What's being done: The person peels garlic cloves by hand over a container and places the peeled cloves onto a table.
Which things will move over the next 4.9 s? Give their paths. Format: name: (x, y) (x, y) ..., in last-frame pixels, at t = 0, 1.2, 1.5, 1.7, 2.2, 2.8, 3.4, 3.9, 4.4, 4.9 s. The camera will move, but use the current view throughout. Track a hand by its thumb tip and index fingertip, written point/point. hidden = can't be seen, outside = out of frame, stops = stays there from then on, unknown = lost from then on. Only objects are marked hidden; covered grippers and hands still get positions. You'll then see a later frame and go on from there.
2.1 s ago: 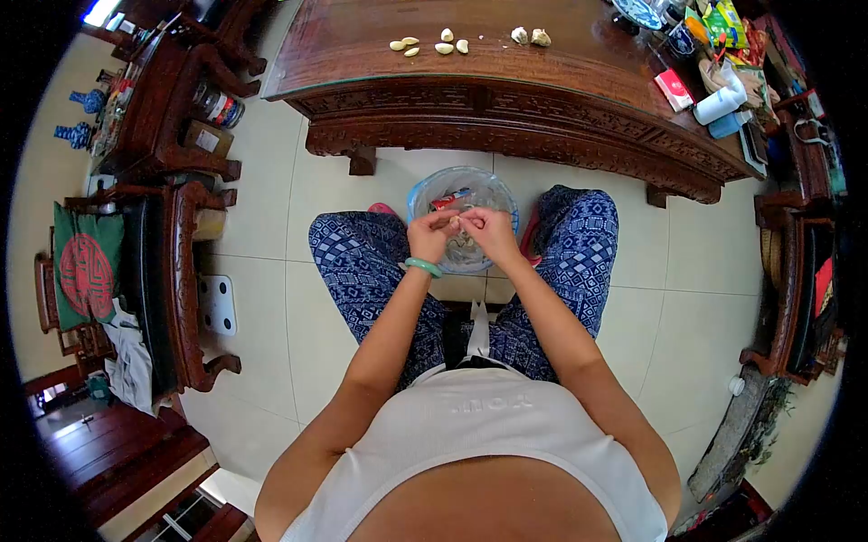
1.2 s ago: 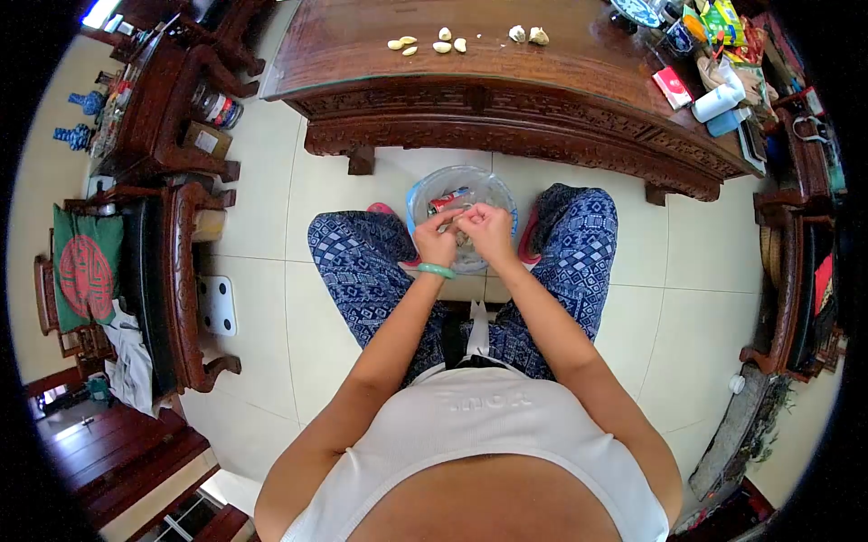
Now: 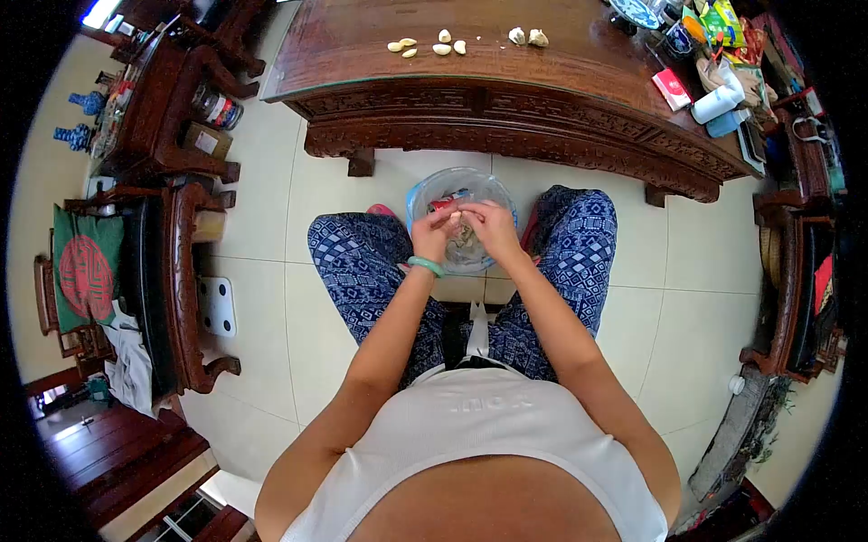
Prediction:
right hand: (468, 212)/(468, 207) (473, 217)/(473, 215) (468, 223)/(470, 221) (467, 228)/(470, 228) (464, 233)/(472, 231) (460, 225)/(469, 229) (465, 219)/(471, 232) (462, 219)/(465, 234) stops

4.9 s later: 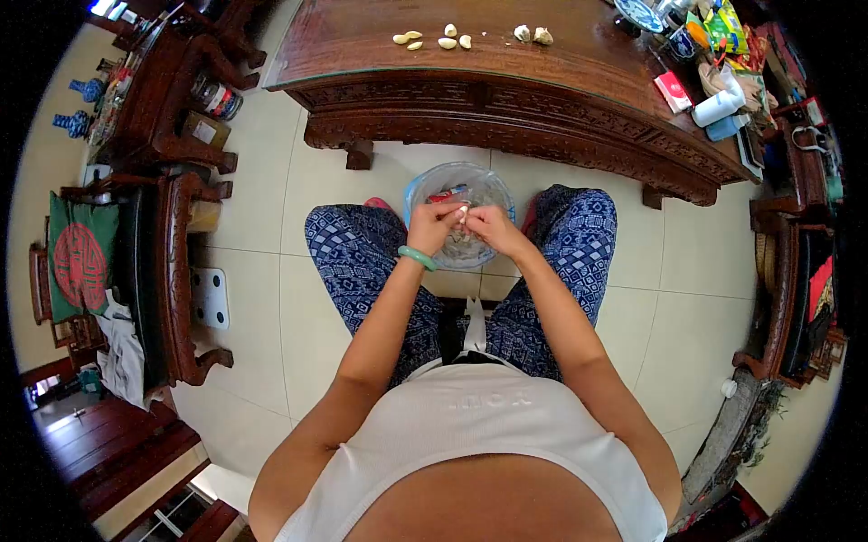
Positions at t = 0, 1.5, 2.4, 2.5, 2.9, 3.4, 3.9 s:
right hand: (463, 218)/(464, 233) (458, 220)/(463, 224) (474, 219)/(479, 216) (471, 221)/(475, 218) (465, 216)/(466, 218) stops

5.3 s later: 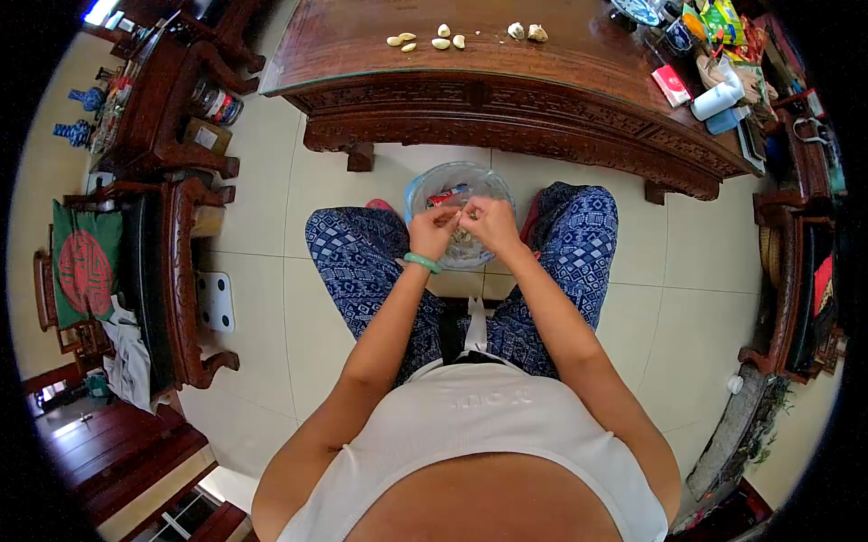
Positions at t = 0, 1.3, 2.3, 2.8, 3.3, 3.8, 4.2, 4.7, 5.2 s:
plump garlic clove: (458, 214) (451, 210) (449, 208) (421, 57) stops
slender garlic clove: hidden hidden hidden (480, 207) (479, 198) (455, 202) (457, 200) (455, 206) (443, 198)
left hand: (460, 217)/(456, 210) (451, 211)/(452, 200) (445, 202)/(447, 197) (422, 55)/(414, 53) (459, 175)/(462, 164) (454, 202)/(460, 196) (446, 205)/(451, 197) (448, 209)/(451, 201) (440, 199)/(444, 191)
right hand: (462, 217)/(468, 216) (461, 213)/(464, 211) (469, 214)/(467, 216) (476, 208)/(468, 200) (476, 205)/(473, 187) (467, 210)/(468, 205) (465, 202)/(462, 204) (461, 209)/(461, 208) (468, 201)/(468, 201)

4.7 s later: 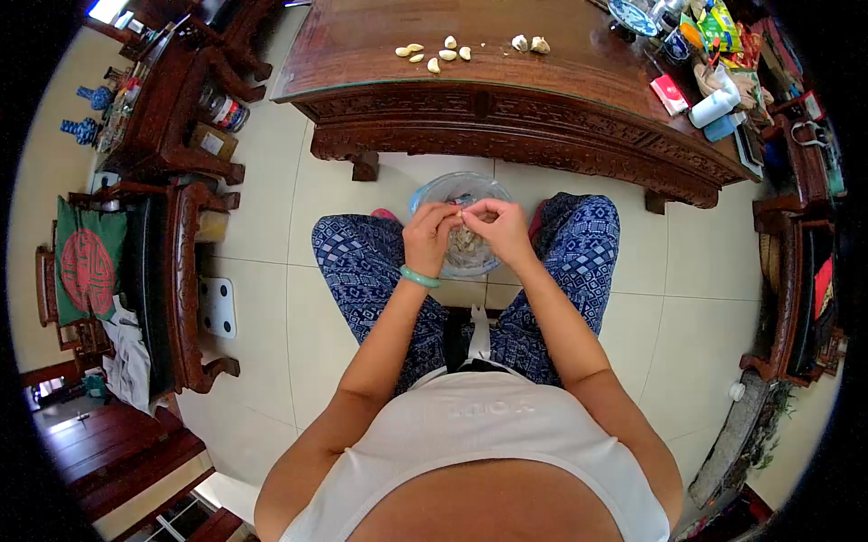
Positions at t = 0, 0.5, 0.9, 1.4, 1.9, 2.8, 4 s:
slender garlic clove: (460, 213) (448, 205) (454, 208) (462, 215) (455, 213) hidden (467, 55)
garlic clove with papery white skin: (519, 43) (519, 43) (519, 43) (519, 43) (519, 43) (519, 43) (449, 204)
left hand: (453, 215)/(457, 208) (446, 206)/(449, 198) (450, 209)/(454, 201) (454, 212)/(461, 202) (447, 206)/(460, 208) (481, 59)/(475, 53) (456, 206)/(453, 200)
right hand: (465, 215)/(466, 215) (473, 209)/(473, 209) (466, 215)/(466, 212) (468, 223)/(477, 222) (477, 213)/(482, 214) (472, 226)/(473, 220) (514, 175)/(511, 166)

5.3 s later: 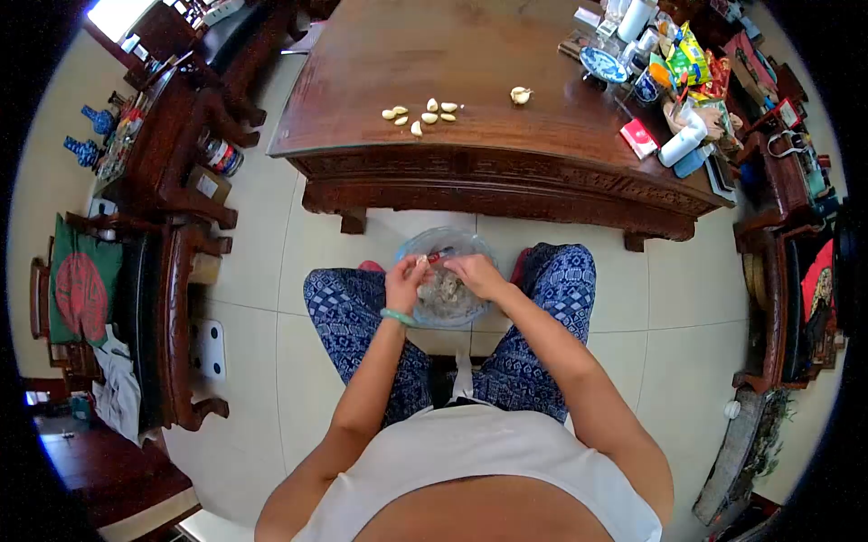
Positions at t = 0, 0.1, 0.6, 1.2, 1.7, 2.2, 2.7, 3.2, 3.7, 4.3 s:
garlic clove with papery white skin: (420, 260) (421, 258) (432, 261) (438, 266) (441, 269) (438, 263) (440, 266) stops
left hand: (424, 261)/(426, 259) (422, 260)/(424, 255) (432, 265)/(433, 254) (436, 266)/(439, 256) (444, 275)/(444, 262) (440, 267)/(441, 255) (441, 266)/(439, 256) (443, 270)/(440, 268) (439, 264)/(442, 257) (441, 272)/(442, 265)
right hand: (447, 269)/(443, 262) (449, 267)/(448, 272) (448, 274)/(447, 259) (448, 264)/(447, 260) (447, 271)/(449, 265) (456, 260)/(458, 259) (448, 269)/(449, 267) (445, 276)/(456, 275) (454, 266)/(453, 259) (448, 267)/(441, 270)

